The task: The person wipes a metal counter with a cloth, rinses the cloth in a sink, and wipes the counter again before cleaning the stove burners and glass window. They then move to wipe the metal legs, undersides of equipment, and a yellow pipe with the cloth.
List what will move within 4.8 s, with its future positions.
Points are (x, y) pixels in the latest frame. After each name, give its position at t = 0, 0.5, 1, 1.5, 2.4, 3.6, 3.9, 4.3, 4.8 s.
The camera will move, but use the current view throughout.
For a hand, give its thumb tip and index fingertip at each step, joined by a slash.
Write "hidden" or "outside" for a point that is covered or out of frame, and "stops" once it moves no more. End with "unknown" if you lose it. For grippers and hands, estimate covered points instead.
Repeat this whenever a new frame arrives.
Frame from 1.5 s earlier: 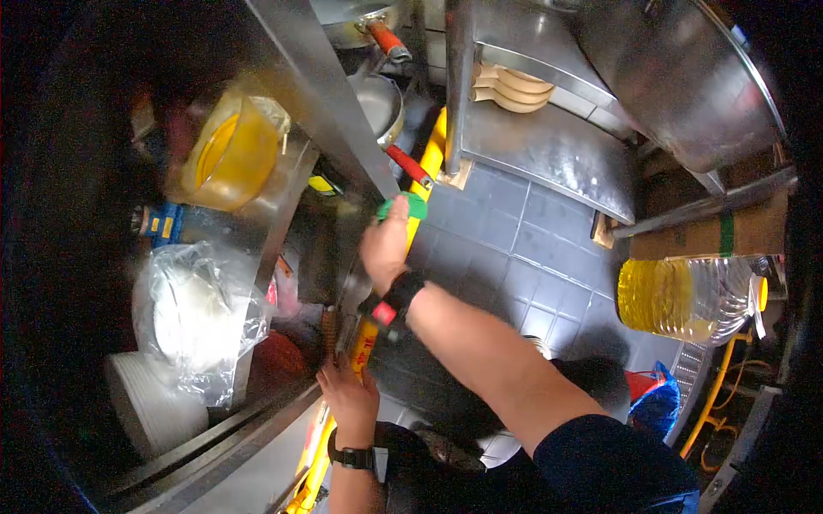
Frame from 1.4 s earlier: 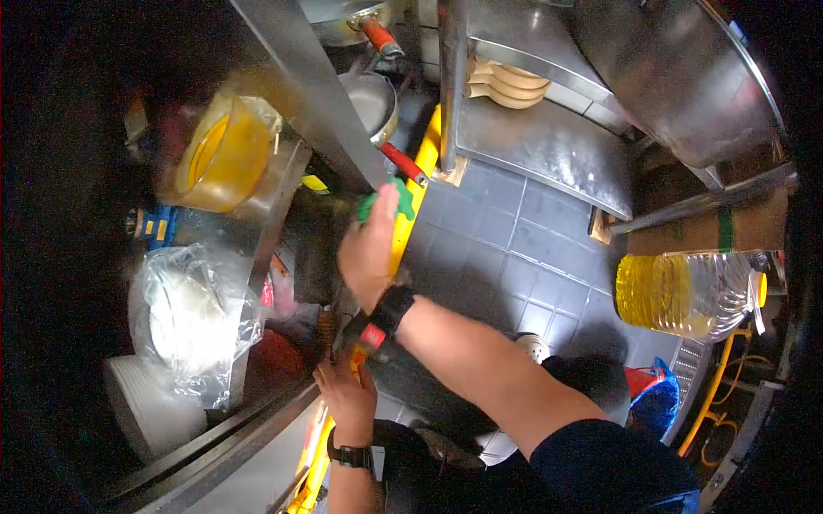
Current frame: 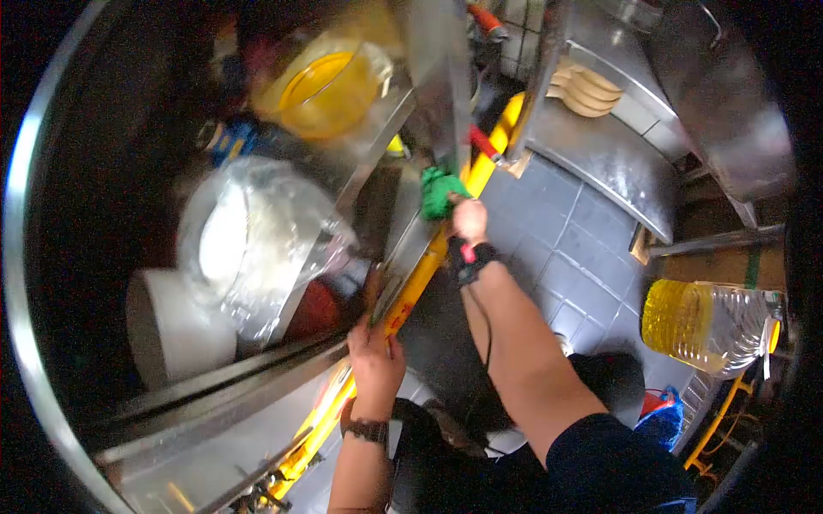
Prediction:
green cloth: (441, 191) (450, 151) (501, 190) (410, 255) (445, 248) (347, 410) (394, 364) (251, 364) (419, 249)
stainless steel sliding cabinet door: (231, 430) (231, 430) (218, 433) (207, 443) (228, 301) (245, 285) stops
left hand: (392, 339)/(384, 324) (355, 370)/(336, 361) (375, 346)/(328, 329) (373, 351)/(330, 332) (304, 447)/(251, 430) (322, 418)/(322, 411) (353, 425)/(348, 413) (254, 459)/(243, 409) (246, 481)/(254, 403)
right hand: (445, 199)/(441, 189) (466, 151)/(466, 131) (513, 188)/(508, 168) (430, 249)/(419, 247) (492, 244)/(463, 193) (393, 347)/(391, 338) (387, 346)/(374, 338) (226, 402)/(210, 358) (417, 256)/(393, 248)

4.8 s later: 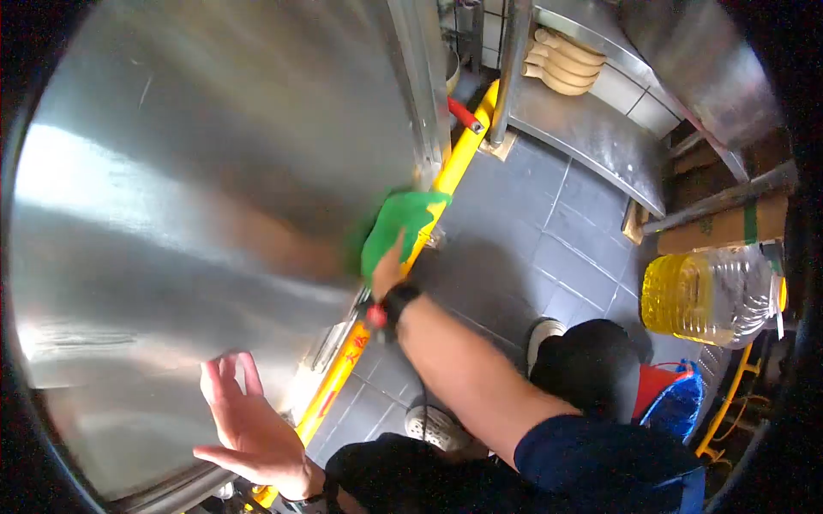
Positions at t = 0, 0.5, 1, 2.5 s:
green cloth: (401, 225) (400, 224) (306, 388) (338, 368)
left hand: (191, 455)/(206, 359) (199, 469)/(208, 358) (180, 477)/(182, 396) outside/(193, 500)
right hand: (399, 231)/(375, 225) (390, 216)/(371, 215) (314, 338)/(283, 362) (330, 394)/(329, 392)

